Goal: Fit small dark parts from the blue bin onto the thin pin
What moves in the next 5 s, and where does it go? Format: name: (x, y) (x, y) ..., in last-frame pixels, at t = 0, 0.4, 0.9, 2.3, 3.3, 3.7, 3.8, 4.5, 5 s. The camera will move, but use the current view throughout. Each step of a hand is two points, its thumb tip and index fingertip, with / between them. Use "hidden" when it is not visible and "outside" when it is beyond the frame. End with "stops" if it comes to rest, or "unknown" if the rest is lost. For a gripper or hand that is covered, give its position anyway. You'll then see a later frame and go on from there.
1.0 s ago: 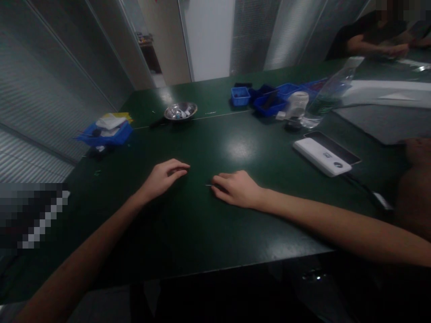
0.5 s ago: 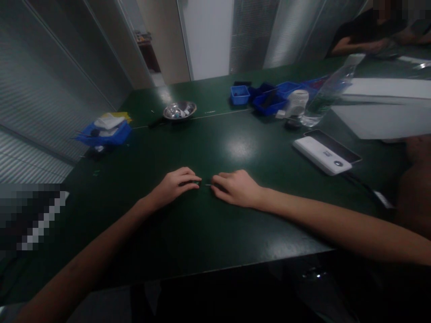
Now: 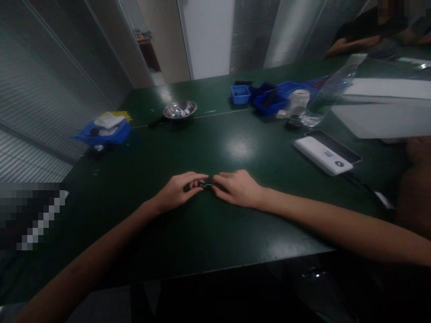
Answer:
small dark part: (203, 185) (201, 183) (202, 185) (204, 185) (126, 157) (126, 157) (126, 157) hidden hidden
left hand: (200, 189)/(208, 177) (195, 187)/(205, 174) (197, 190)/(207, 178) (199, 190)/(207, 185) (117, 159)/(118, 154) (118, 160)/(114, 161) (117, 161)/(114, 161) (125, 155)/(124, 153) (125, 155)/(126, 155)

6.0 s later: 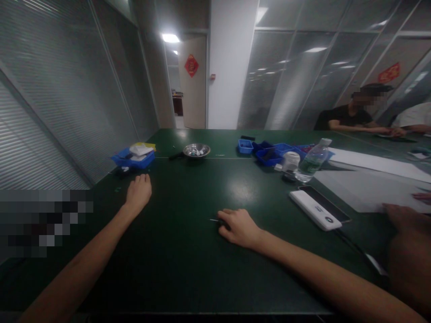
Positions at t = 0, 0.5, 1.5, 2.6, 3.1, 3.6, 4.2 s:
small dark part: hidden (149, 179) (207, 216) (211, 215) (207, 217) (208, 218) (207, 214)
left hand: (149, 187)/(150, 178) (148, 183)/(149, 180) (206, 218)/(208, 215) (208, 221)/(215, 209) (205, 222)/(215, 210) (206, 222)/(215, 210) (204, 217)/(205, 214)
right hand: (222, 227)/(224, 225) (222, 227)/(223, 224) (221, 223)/(221, 219) (220, 225)/(218, 222) (218, 226)/(215, 223) (219, 229)/(216, 225) (220, 222)/(218, 220)

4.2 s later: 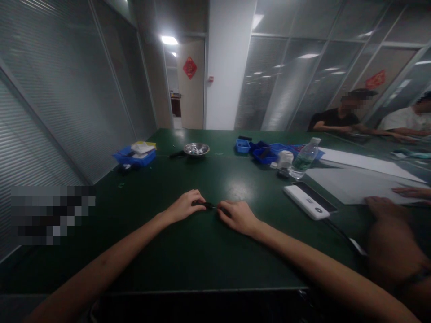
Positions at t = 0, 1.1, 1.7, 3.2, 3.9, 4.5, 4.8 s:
small dark part: (208, 205) (147, 178) (148, 176) hidden hidden hidden hidden
left hand: (206, 208)/(206, 206) (143, 176)/(140, 174) (145, 176)/(145, 173) (152, 185)/(153, 179) (152, 181)/(151, 177) (149, 178)/(151, 177) (149, 177)/(151, 177)

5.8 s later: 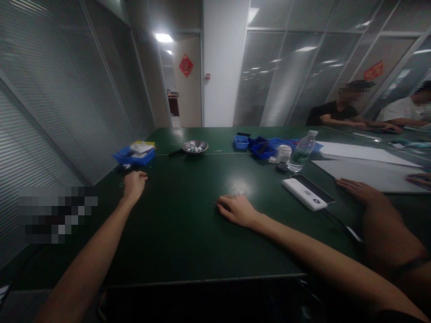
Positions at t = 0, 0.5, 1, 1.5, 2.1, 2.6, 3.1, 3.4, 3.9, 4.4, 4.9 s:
left hand: (145, 178)/(147, 176) (147, 183)/(149, 182) (154, 181)/(152, 175) (151, 178)/(151, 176) (153, 179)/(152, 175) (156, 181)/(156, 177) (203, 199)/(205, 196) (207, 203)/(210, 196) (209, 204)/(212, 196) (211, 206)/(214, 198) (212, 207)/(216, 196)

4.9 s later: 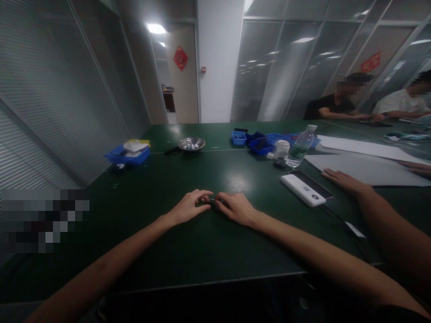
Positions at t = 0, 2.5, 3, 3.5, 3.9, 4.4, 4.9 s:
small dark part: (211, 201) (210, 202) (210, 203) (209, 205) (211, 201) (192, 197) (148, 172)

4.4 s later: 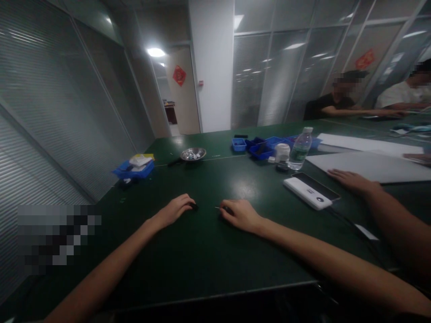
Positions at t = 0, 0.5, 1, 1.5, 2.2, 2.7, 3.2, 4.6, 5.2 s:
small dark part: (195, 207) (153, 185) (151, 185) hidden hidden hidden hidden hidden hidden
left hand: (190, 207)/(195, 207) (151, 188)/(152, 185) (145, 190)/(144, 191) (151, 184)/(150, 180) (153, 185)/(152, 182) (154, 187)/(156, 186) (155, 187)/(155, 186) (209, 207)/(216, 197) (213, 212)/(219, 200)

